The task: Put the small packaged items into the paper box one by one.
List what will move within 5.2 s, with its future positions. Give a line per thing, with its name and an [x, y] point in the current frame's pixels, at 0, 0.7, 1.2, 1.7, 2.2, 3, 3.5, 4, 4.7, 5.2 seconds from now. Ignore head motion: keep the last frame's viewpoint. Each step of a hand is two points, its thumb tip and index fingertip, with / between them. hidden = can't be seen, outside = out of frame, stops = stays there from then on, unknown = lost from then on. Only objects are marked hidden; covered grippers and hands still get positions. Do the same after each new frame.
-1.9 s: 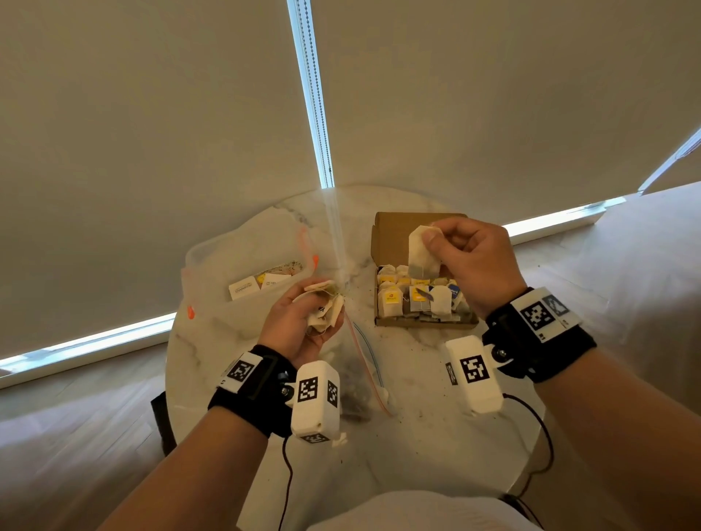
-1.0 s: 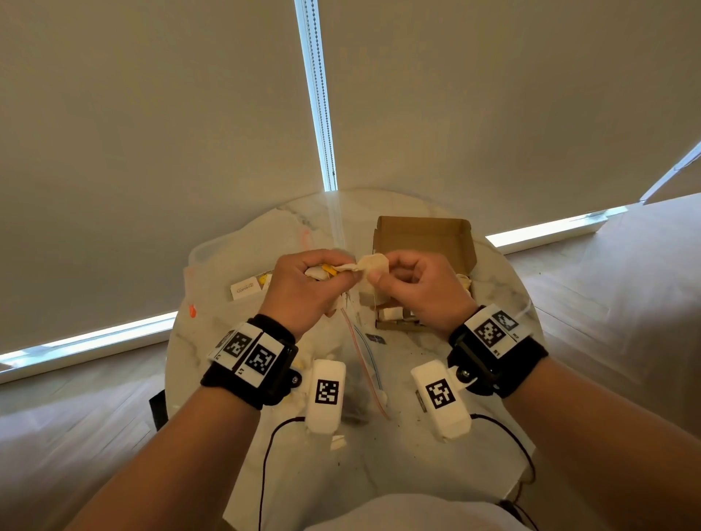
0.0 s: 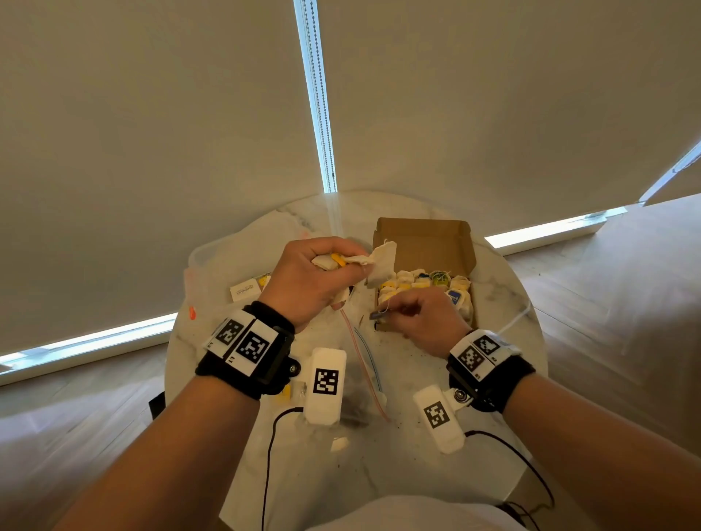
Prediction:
bunch of tea bags: [336, 263] [337, 263] [339, 285] [341, 284] [340, 281] [340, 283] [339, 283] [334, 300] [330, 304] [323, 304]
tea bag with blue tag: [382, 263] [382, 263] [386, 293] [379, 293] [429, 263] [435, 281] [440, 277] stops
tea bag with blue tag: hidden hidden hidden hidden hidden hidden hidden [363, 275] [377, 284] [357, 271]
left hand: [368, 267]/[371, 257] [373, 269]/[374, 260] [370, 297]/[374, 290] [368, 293]/[370, 287] [366, 283]/[365, 278] [362, 282]/[359, 282] [366, 279]/[363, 280] [357, 304]/[358, 282] [352, 315]/[349, 280] [341, 312]/[343, 275]
right hand: [385, 314]/[378, 309] [376, 300]/[367, 307] [393, 250]/[392, 237] [396, 272]/[386, 265] [437, 256]/[434, 251] [438, 272]/[439, 271] [425, 238]/[424, 234] [371, 265]/[367, 263] [381, 269]/[364, 274] [367, 254]/[365, 259]

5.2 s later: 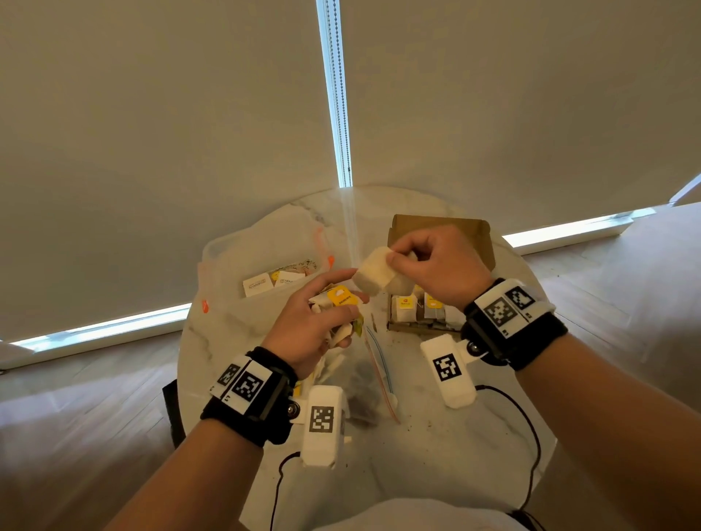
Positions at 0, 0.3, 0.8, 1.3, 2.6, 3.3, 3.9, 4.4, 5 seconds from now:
bunch of tea bags: [340, 303] [333, 303] [332, 296] [336, 287] [338, 267] [334, 251] [337, 243] [342, 246] [342, 274]
tea bag with blue tag: [375, 270] [415, 249] [392, 283] [374, 306] [377, 267] [376, 247] [383, 237] [390, 241] [386, 271]
left hand: [357, 312]/[360, 274] [354, 307]/[359, 284] [348, 302]/[351, 292] [355, 289]/[372, 285] [366, 261]/[363, 262] [362, 245]/[361, 244] [369, 233]/[368, 232] [374, 240]/[374, 239] [373, 270]/[374, 269]
right hand: [386, 254]/[384, 258] [422, 232]/[421, 237] [393, 272]/[393, 278] [383, 288]/[374, 288] [384, 281]/[382, 269] [390, 287]/[381, 285] [393, 322]/[369, 310] [392, 291]/[385, 285] [413, 242]/[409, 235]

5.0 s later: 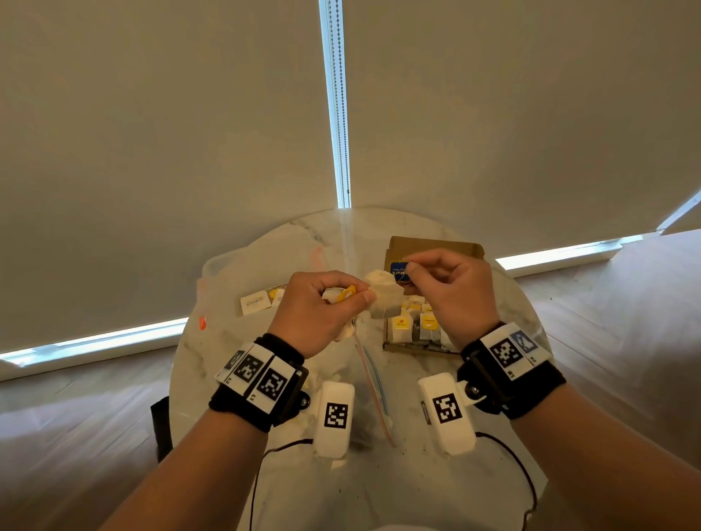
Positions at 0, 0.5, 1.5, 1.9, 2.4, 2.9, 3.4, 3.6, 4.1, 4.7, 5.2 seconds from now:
bunch of tea bags: [341, 296] [343, 299] [341, 292] [341, 295] [344, 303] [339, 290] [340, 292] [340, 289] [338, 306] [340, 315] [334, 313]
tea bag with blue tag: [383, 293] [383, 298] [378, 291] [380, 295] [388, 302] [446, 283] [433, 305] [432, 301] [444, 290] hidden hidden
tea bag with yellow tag: hidden hidden hidden hidden hidden hidden hidden hidden hidden [351, 297] [409, 278]
left hand: [371, 292]/[372, 291] [370, 294]/[368, 297] [371, 286]/[372, 289] [374, 292]/[374, 292] [378, 305]/[380, 301] [370, 287]/[369, 286] [368, 291]/[366, 294] [375, 278]/[364, 292] [330, 269]/[355, 279] [320, 275]/[350, 290] [326, 280]/[341, 285]
right hand: [410, 266]/[406, 259] [405, 263]/[402, 263] [395, 300]/[391, 268] [398, 297]/[394, 291] [399, 298]/[396, 288] [449, 277]/[452, 269] [440, 298]/[441, 302] [432, 286]/[437, 293] [351, 307]/[359, 291] [360, 290]/[353, 289] [416, 257]/[401, 263]

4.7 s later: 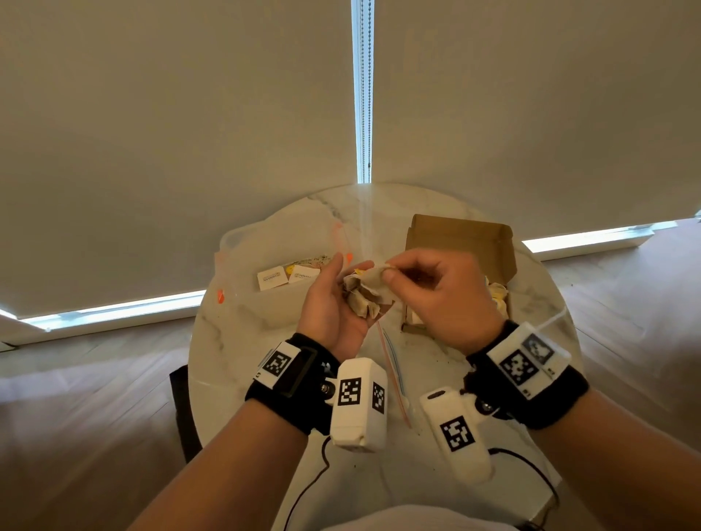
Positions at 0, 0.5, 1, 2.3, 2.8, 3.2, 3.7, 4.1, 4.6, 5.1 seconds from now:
bunch of tea bags: [360, 297] [355, 295] [340, 293] [377, 252] [349, 253] [336, 258] [355, 282] [353, 273] [351, 277] [354, 283]
tea bag with yellow tag: [376, 279] [439, 261] [468, 257] [392, 281] [411, 270] [404, 273] [403, 280] [408, 265] [446, 244] [474, 232]
left hand: [341, 254]/[371, 271] [347, 260]/[362, 266] [340, 266]/[348, 262] [388, 253]/[392, 222] [368, 241]/[376, 254] [351, 249]/[351, 233] [395, 290]/[399, 271] [388, 263]/[389, 271] [382, 271]/[387, 273] [384, 298]/[381, 257]
right hand: [385, 272]/[379, 270] [449, 238]/[431, 245] [475, 237]/[462, 244] [394, 271]/[391, 273] [423, 261]/[419, 266] [419, 265]/[410, 263] [412, 265]/[404, 270] [414, 258]/[407, 256] [453, 230]/[438, 240] [466, 230]/[463, 223]

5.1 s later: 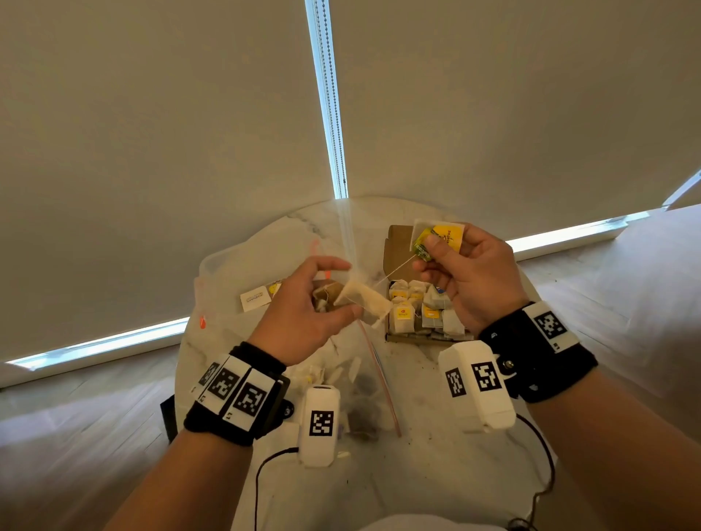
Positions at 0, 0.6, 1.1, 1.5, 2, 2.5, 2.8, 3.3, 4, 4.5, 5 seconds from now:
bunch of tea bags: [328, 296] [331, 300] [320, 274] [325, 305] [323, 279] [324, 268] [338, 262] [345, 260] [339, 275] [331, 279] [326, 275]
tea bag with yellow tag: [436, 239] [445, 235] [377, 280] [378, 281] [383, 283] [455, 251] [468, 281] [419, 292] hidden hidden hidden
left hand: [358, 308]/[352, 269] [365, 313]/[366, 300] [349, 269]/[353, 264] [343, 260]/[361, 287] [361, 281]/[356, 275] [350, 265]/[361, 259] [363, 258]/[373, 254] [368, 257]/[379, 254] [346, 245]/[360, 238] [330, 257]/[352, 246] [314, 255]/[343, 253]
right hand: [428, 237]/[426, 231] [449, 229]/[440, 228] [376, 284]/[378, 269] [387, 280]/[379, 269] [389, 297]/[379, 257] [454, 248]/[457, 241] [460, 276]/[462, 272] [414, 293]/[416, 285] [366, 277]/[371, 268] [338, 295]/[332, 286] [421, 260]/[411, 255]

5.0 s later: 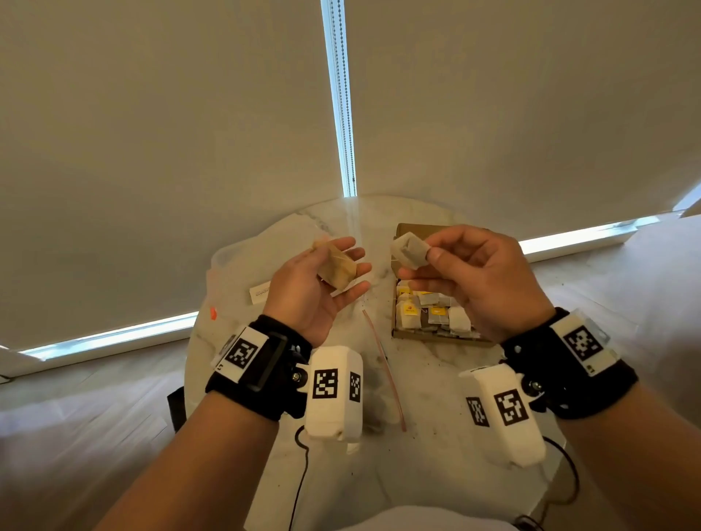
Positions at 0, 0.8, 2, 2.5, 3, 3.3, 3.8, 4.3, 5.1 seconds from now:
bunch of tea bags: [337, 267] [325, 254] [332, 277] [336, 270] [324, 261] [320, 249] [324, 244] [337, 275] [340, 283]
tea bag with green-yellow tag: [411, 251] [422, 284] [387, 286] [379, 264] [380, 266] [376, 254] [381, 252] [387, 295] [385, 296]
left hand: [326, 247]/[355, 246] [327, 236]/[349, 237] [373, 275]/[375, 272] [378, 258]/[383, 249] [367, 250]/[370, 247] [362, 236]/[364, 234] [368, 234]/[371, 233] [373, 275]/[376, 273] [377, 280]/[382, 277]
right hand: [432, 253]/[422, 248] [433, 283]/[420, 274] [395, 270]/[393, 262] [381, 264]/[373, 256] [381, 264]/[385, 270] [376, 307]/[368, 311] [394, 333]/[377, 321] [390, 258]/[383, 256] [400, 287]/[398, 281]

